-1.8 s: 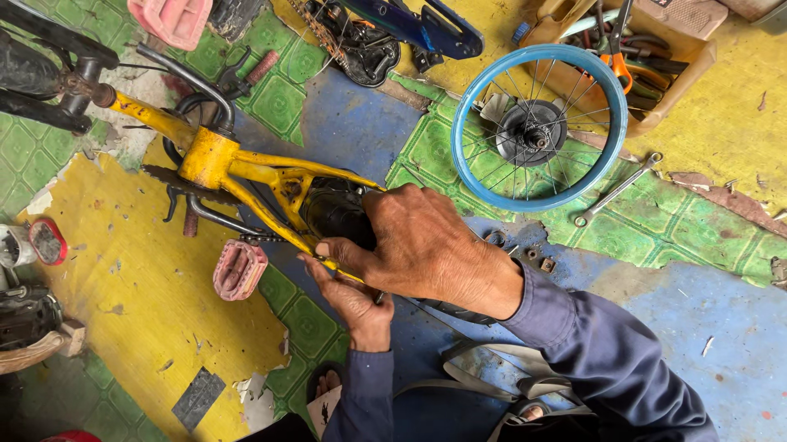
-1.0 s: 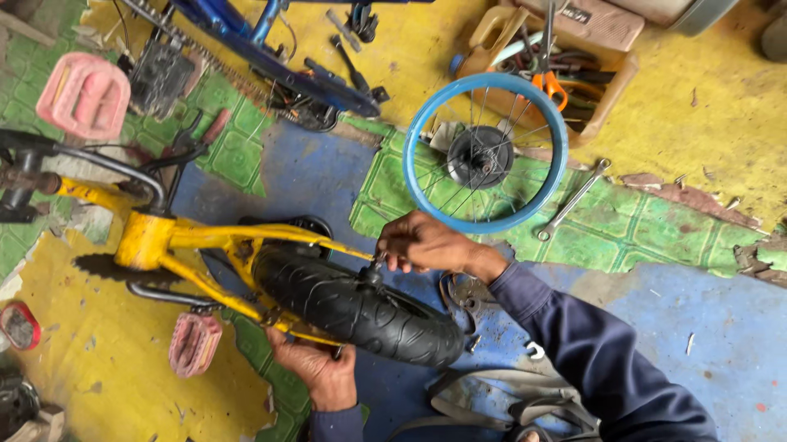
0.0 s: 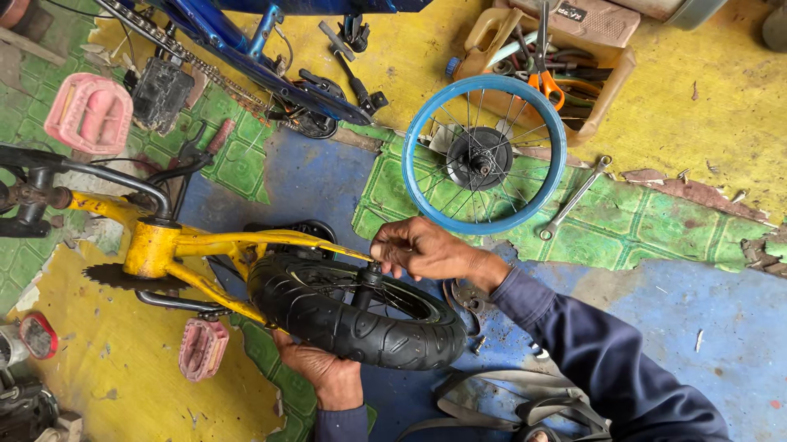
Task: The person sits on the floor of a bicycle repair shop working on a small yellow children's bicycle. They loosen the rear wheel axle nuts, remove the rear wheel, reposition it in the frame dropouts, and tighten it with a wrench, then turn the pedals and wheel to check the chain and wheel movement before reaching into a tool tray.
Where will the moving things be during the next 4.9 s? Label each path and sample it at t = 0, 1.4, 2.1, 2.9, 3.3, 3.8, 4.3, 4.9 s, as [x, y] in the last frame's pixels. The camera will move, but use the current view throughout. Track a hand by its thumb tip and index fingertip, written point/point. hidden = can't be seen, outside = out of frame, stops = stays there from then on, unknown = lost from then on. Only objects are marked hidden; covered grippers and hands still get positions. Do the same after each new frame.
small bicycle wheel with black tyre: [359, 312] [360, 309] [360, 307] [362, 292] [359, 290] stops
left hand: [276, 315]/[290, 286] [279, 318]/[293, 292] [280, 319]/[294, 293] [329, 302]/[335, 292] [365, 311]/[346, 291] [373, 295]/[369, 289] [369, 292]/[363, 288] [351, 319]/[330, 304]
right hand: [379, 252]/[380, 261] [374, 254]/[383, 266] [379, 258]/[378, 262] [378, 257]/[379, 263] [383, 253]/[377, 256] [379, 252]/[382, 259] [378, 251]/[381, 258] [526, 327]/[525, 312]

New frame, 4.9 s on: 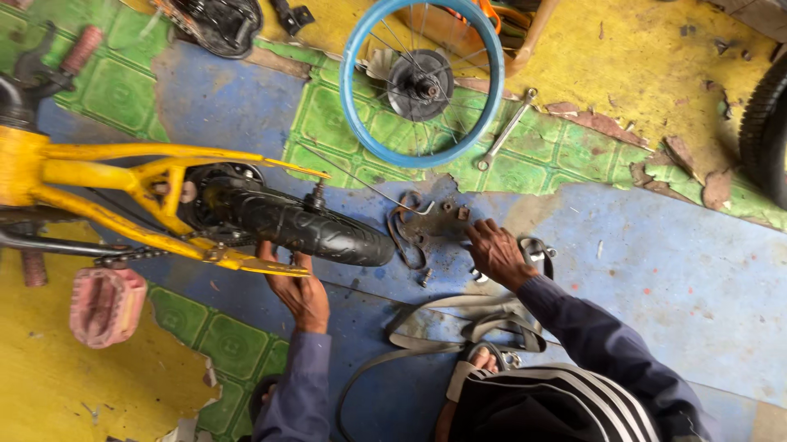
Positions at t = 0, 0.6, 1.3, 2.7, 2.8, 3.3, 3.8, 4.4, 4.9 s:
silver open-ended combination wrench: [502, 268] [502, 268] [509, 260] [356, 183] [355, 181] [354, 184] [372, 200] [371, 200] [368, 195]
left hand: [301, 251]/[272, 238] [346, 281]/[336, 273] [389, 271]/[380, 265] [421, 215]/[388, 209] [423, 217]/[398, 206] [430, 222]/[427, 208] [414, 216]/[413, 213] [393, 216]/[415, 221] [384, 204]/[396, 198]
right hand: [469, 248]/[468, 235] [494, 244]/[492, 235] [509, 277]/[498, 264] [368, 202]/[352, 192] [371, 202]/[354, 192] [370, 204]/[357, 195] [372, 203]/[359, 199] [325, 171]/[328, 179] [326, 175]/[328, 184]

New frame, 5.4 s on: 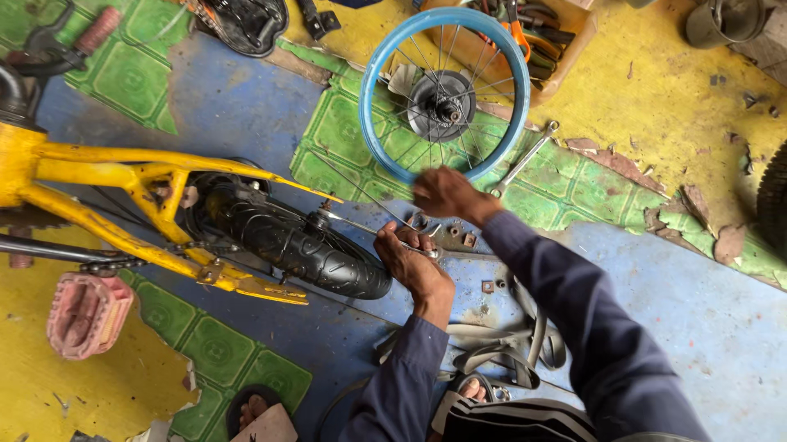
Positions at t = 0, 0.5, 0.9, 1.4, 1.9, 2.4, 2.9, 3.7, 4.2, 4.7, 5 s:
silver double ring spanner: [525, 158] [525, 158] [525, 158] [484, 202] [533, 212] stops
dark rusty spanner: [473, 255] [473, 255] [473, 255] [473, 255] [473, 255] [481, 247] [362, 210] [361, 210] [382, 214] hidden hidden
right hand: [415, 198]/[421, 196] [466, 262]/[466, 252] [518, 186]/[516, 174] [455, 206]/[450, 195] [488, 222]/[481, 212] [470, 247]/[471, 243] [380, 223]/[385, 212] [384, 229]/[378, 207] [405, 223]/[406, 217] [412, 183]/[416, 186] [316, 184]/[337, 209]

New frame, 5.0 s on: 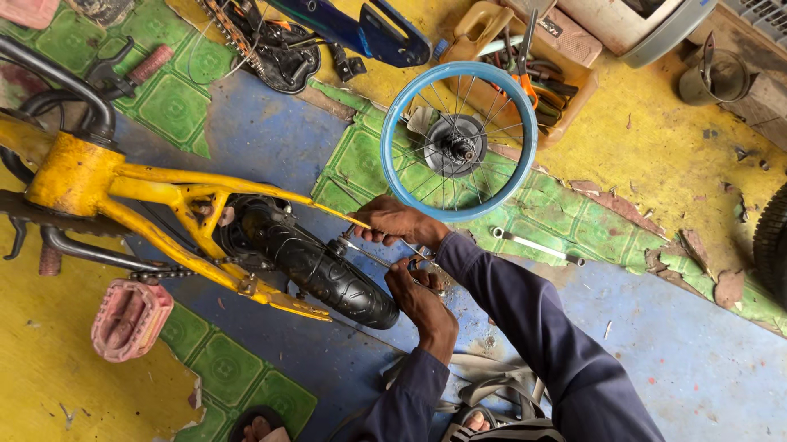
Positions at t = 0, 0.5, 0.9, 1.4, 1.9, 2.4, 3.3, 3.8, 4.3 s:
right hand: [340, 212]/[356, 236] [339, 221]/[351, 238] [335, 234]/[351, 243] [341, 237]/[342, 238] [333, 231]/[355, 242] [332, 233]/[347, 241] [335, 232]/[350, 241] [336, 237]/[342, 237] [331, 231]/[353, 244]

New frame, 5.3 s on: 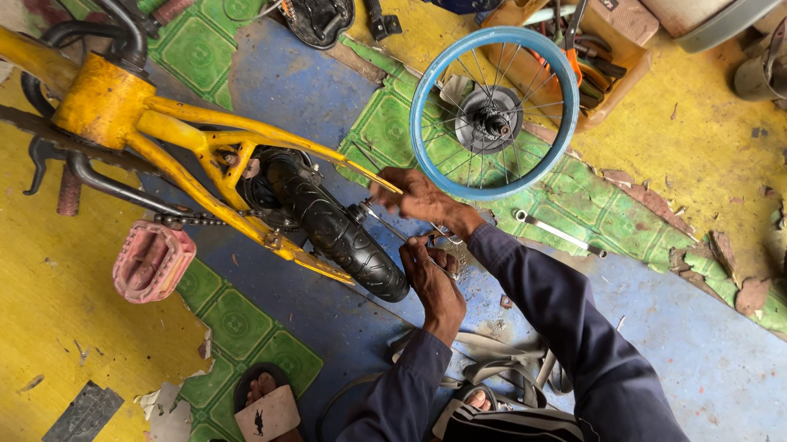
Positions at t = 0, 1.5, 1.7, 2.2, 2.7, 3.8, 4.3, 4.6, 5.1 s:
small bicycle wheel with black tyre: [337, 230] [337, 230] [337, 230] [337, 230] [337, 230] [337, 230] [341, 232] [352, 239] [349, 255]
silver open-ended combination wrench: [407, 241] [405, 241] [405, 242] [406, 242] [407, 243] hidden [487, 297] stops
left hand: [410, 239]/[427, 242] [407, 239]/[425, 243] [407, 238]/[425, 243] [408, 239]/[424, 243] [407, 239]/[424, 243] [377, 305]/[378, 306] [308, 266]/[303, 246] [305, 266]/[307, 243] [310, 262]/[312, 239]
right hand: [375, 195]/[368, 196] [353, 197]/[367, 206] [349, 196]/[371, 207] [356, 201]/[362, 198] [364, 206]/[361, 197] [482, 270]/[479, 255] [375, 292]/[387, 259] [400, 288]/[408, 269] [404, 296]/[407, 262]

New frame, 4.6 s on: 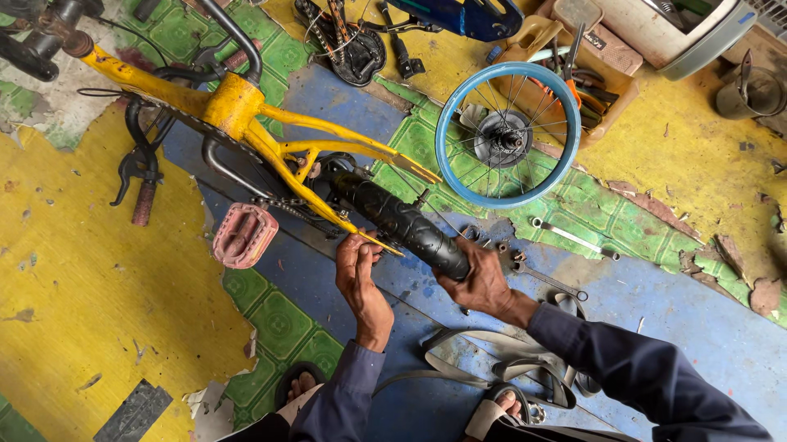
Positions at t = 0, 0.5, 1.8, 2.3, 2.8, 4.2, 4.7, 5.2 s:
small bicycle wheel with black tyre: [401, 223] [410, 220] [417, 214] [430, 210] [416, 223] [447, 200] [440, 196] [440, 186]
left hand: [362, 247]/[361, 231] [366, 243]/[365, 228] [374, 245]/[380, 233] [372, 246]/[377, 236] [360, 254]/[359, 234] [358, 234]/[391, 108] [341, 237]/[373, 125] [357, 228]/[373, 112]
right hand: [440, 272]/[446, 255] [451, 263]/[452, 234] [399, 231]/[418, 173] [478, 262]/[481, 212] [469, 273]/[474, 229] [471, 263]/[471, 223] [465, 260]/[462, 221] [466, 256]/[463, 213]

